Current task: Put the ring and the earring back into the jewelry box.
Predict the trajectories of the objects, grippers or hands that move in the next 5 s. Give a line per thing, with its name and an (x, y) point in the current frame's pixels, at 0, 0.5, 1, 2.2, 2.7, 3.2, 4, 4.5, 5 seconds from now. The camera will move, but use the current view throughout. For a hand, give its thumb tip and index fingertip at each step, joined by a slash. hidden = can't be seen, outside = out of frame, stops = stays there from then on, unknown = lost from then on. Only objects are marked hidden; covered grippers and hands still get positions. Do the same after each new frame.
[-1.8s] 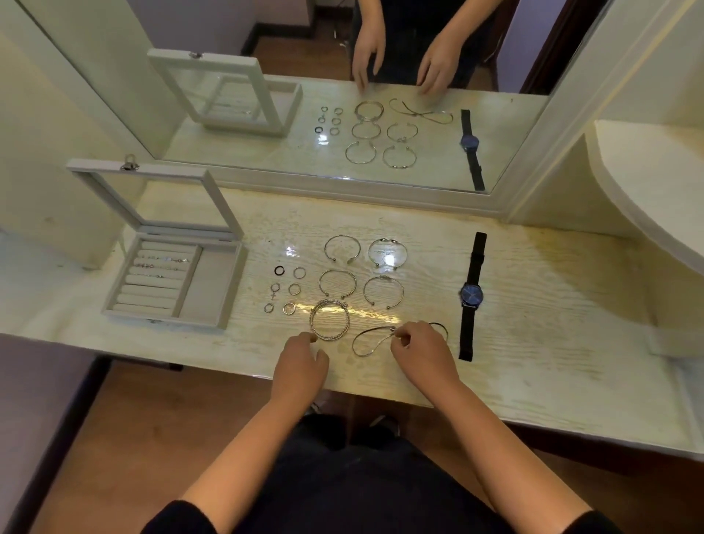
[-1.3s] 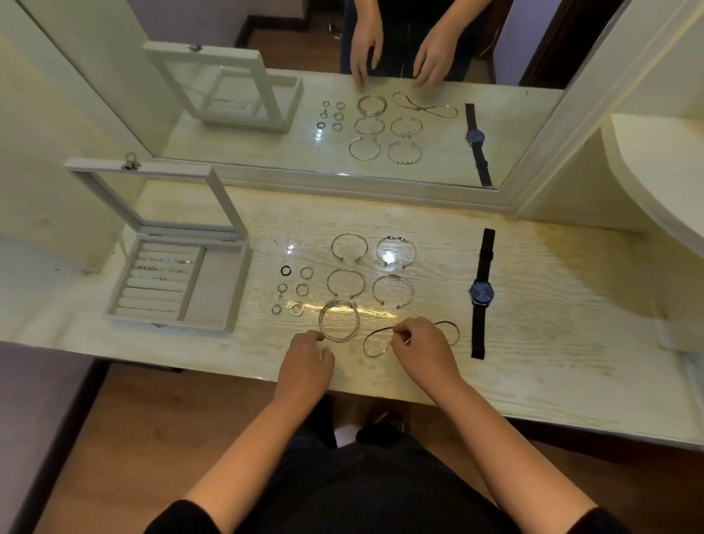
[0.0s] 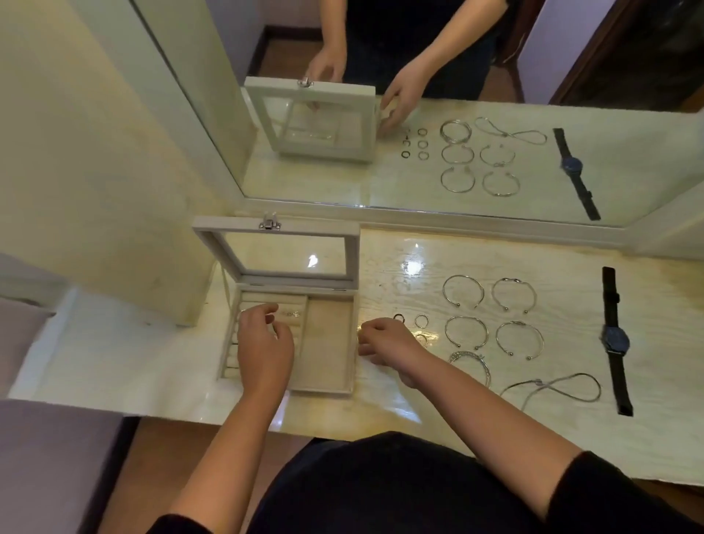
gray jewelry box with glass lid: (295, 316) (294, 316) (306, 306) stops
black ring: (398, 318) (398, 318) hidden (399, 317) (332, 299) (267, 292) stops
left hand: (272, 319)/(274, 300) (239, 330)/(230, 333) (256, 319)/(242, 315) (319, 325)/(330, 318) (265, 310)/(270, 306) (245, 308)/(241, 310) (246, 308)/(243, 310) (253, 304)/(251, 305) (305, 326)/(305, 333)
right hand: (361, 336)/(361, 342) (352, 336)/(354, 342) (364, 322)/(368, 309) (405, 313)/(405, 309) (331, 300)/(331, 299) (269, 290)/(269, 290) (266, 292)/(259, 282) (285, 301)/(273, 280) (397, 328)/(394, 321)

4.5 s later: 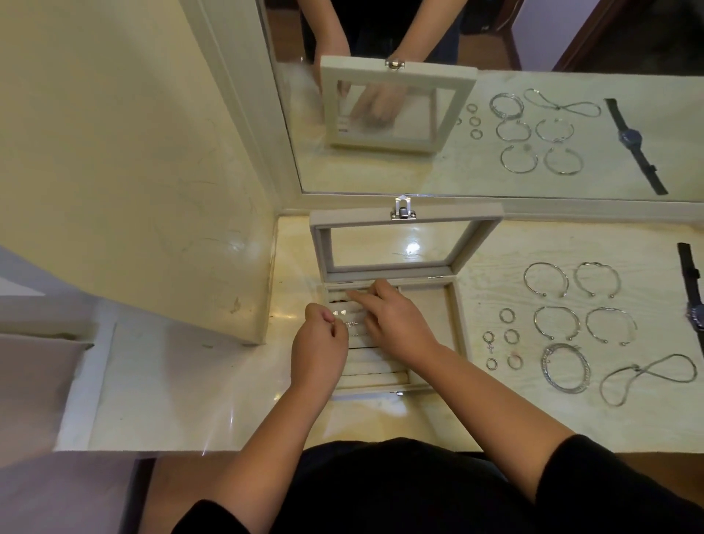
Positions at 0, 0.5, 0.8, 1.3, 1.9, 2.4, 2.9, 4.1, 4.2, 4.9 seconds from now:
small silver ring: (492, 363) (492, 363) (492, 363) (493, 364) (441, 317) (365, 299) (357, 298) stops
left hand: (337, 315)/(335, 317) (397, 335)/(404, 344) (410, 341)/(417, 352) (426, 346)/(435, 356) (382, 334)/(392, 343) (333, 333)/(343, 340) (332, 333)/(338, 336) (414, 341)/(423, 347) (432, 343)/(442, 350) (457, 346)/(466, 351)
right hand: (370, 309)/(351, 286) (489, 326)/(483, 318) (486, 333)/(490, 328) (489, 362)/(496, 357) (440, 316)/(441, 316) (372, 297)/(367, 297) (374, 310)/(369, 302) (462, 323)/(453, 308) (484, 330)/(474, 315) (505, 319)/(516, 307)

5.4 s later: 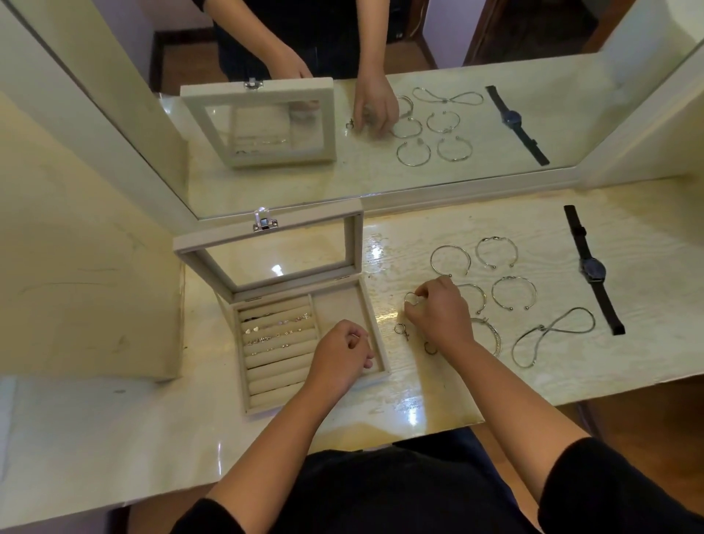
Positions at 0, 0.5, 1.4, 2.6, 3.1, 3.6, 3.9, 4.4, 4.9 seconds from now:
silver ring: (411, 298) (349, 326) (259, 370) (255, 366) stops
left hand: (361, 336)/(370, 334) (336, 324)/(342, 322) (250, 372)/(252, 371) (251, 360)/(237, 368) (233, 349)/(227, 360) (316, 335)/(319, 342) (351, 341)/(355, 348) (386, 345)/(393, 346) (392, 345)/(402, 344)
right hand: (410, 300)/(418, 294) (343, 331)/(352, 314) (265, 366)/(264, 363) (256, 357)/(260, 355) (262, 353)/(265, 354) (332, 332)/(330, 330) (372, 331)/(369, 327) (424, 341)/(421, 337) (426, 344)/(433, 338)

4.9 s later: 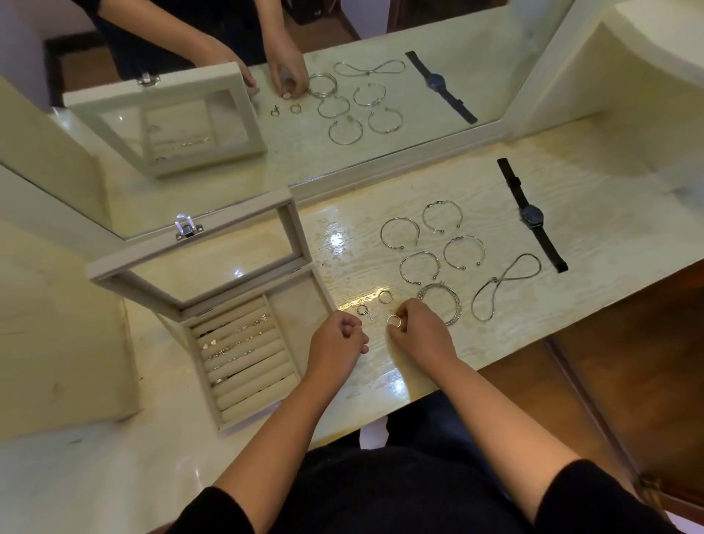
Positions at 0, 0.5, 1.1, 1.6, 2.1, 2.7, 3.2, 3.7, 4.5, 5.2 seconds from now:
silver ring: (395, 322) (337, 328) (253, 365) (235, 377) (237, 371) stops
left hand: (355, 328)/(364, 325) (326, 329)/(333, 326) (243, 369)/(253, 359) (224, 383)/(236, 372) (223, 373)/(233, 374) (228, 365)/(235, 369) (230, 367)/(235, 371) (216, 358)/(234, 349) (300, 352)/(317, 335) (346, 324)/(362, 315)
right hand: (391, 319)/(397, 312) (336, 329)/(341, 315) (246, 369)/(252, 363) (235, 376)/(237, 372) (239, 365)/(242, 363) (236, 360)/(242, 362) (238, 361)/(243, 354) (252, 348)/(248, 349) (328, 321)/(319, 318) (386, 308)/(388, 294)

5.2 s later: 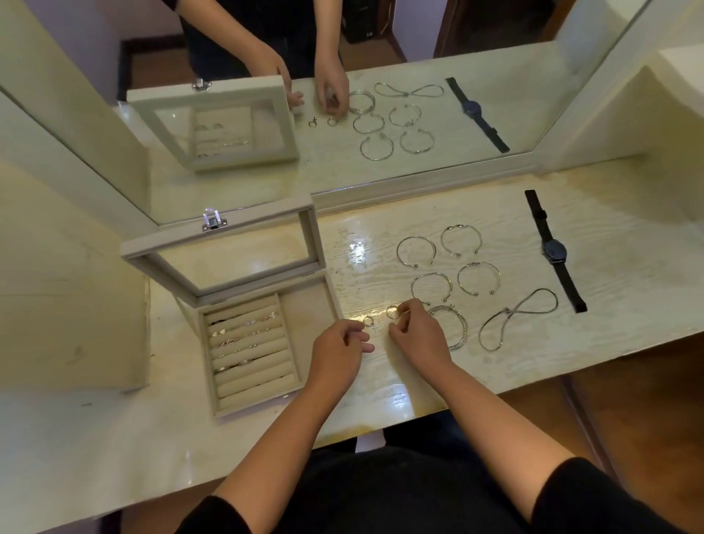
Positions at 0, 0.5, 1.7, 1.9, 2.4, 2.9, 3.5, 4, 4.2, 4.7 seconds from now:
silver ring: (393, 313) (391, 313) (294, 342) (275, 350) (267, 355) stops
left hand: (350, 333)/(367, 326) (354, 329)/(369, 324) (279, 345)/(288, 331) (261, 357)/(270, 344) (258, 357)/(266, 351) (257, 353)/(265, 358) (254, 356)/(260, 358) (248, 357)/(260, 354) (240, 363)/(256, 356) (307, 351)/(324, 342)
right hand: (392, 323)/(396, 309) (390, 317)/(395, 306) (288, 345)/(292, 337) (268, 356)/(271, 348) (264, 355)/(267, 351) (269, 350)/(270, 349) (270, 349)/(269, 348) (271, 349)/(266, 347) (275, 350)/(270, 348) (339, 329)/(331, 326)

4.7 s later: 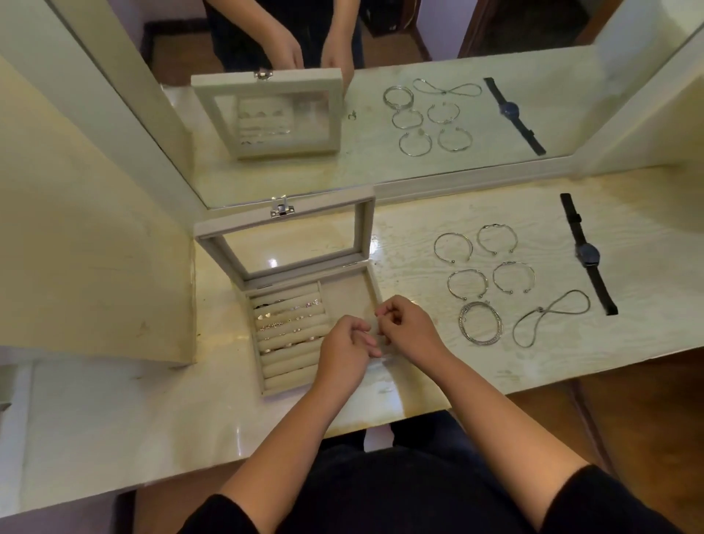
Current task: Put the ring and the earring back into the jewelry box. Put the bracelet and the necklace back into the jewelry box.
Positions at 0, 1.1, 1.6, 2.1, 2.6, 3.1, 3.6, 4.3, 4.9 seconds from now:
multi-band silver bangle: (480, 323) (480, 323) (479, 324) (445, 296) (369, 295) (349, 297) stops
left hand: (353, 338)/(372, 330) (457, 326)/(454, 314) (461, 330)/(472, 325) (431, 303)/(437, 293) (350, 302)/(356, 290) (328, 305)/(341, 296) (324, 300)/(330, 290) (384, 291)/(395, 282) (453, 297)/(452, 284)
right hand: (382, 318)/(375, 315) (497, 315)/(500, 307) (499, 316)/(498, 319) (467, 289)/(464, 292) (389, 279)/(386, 283) (364, 280)/(366, 285) (366, 272)/(366, 273) (410, 274)/(404, 269) (488, 283)/(490, 277)

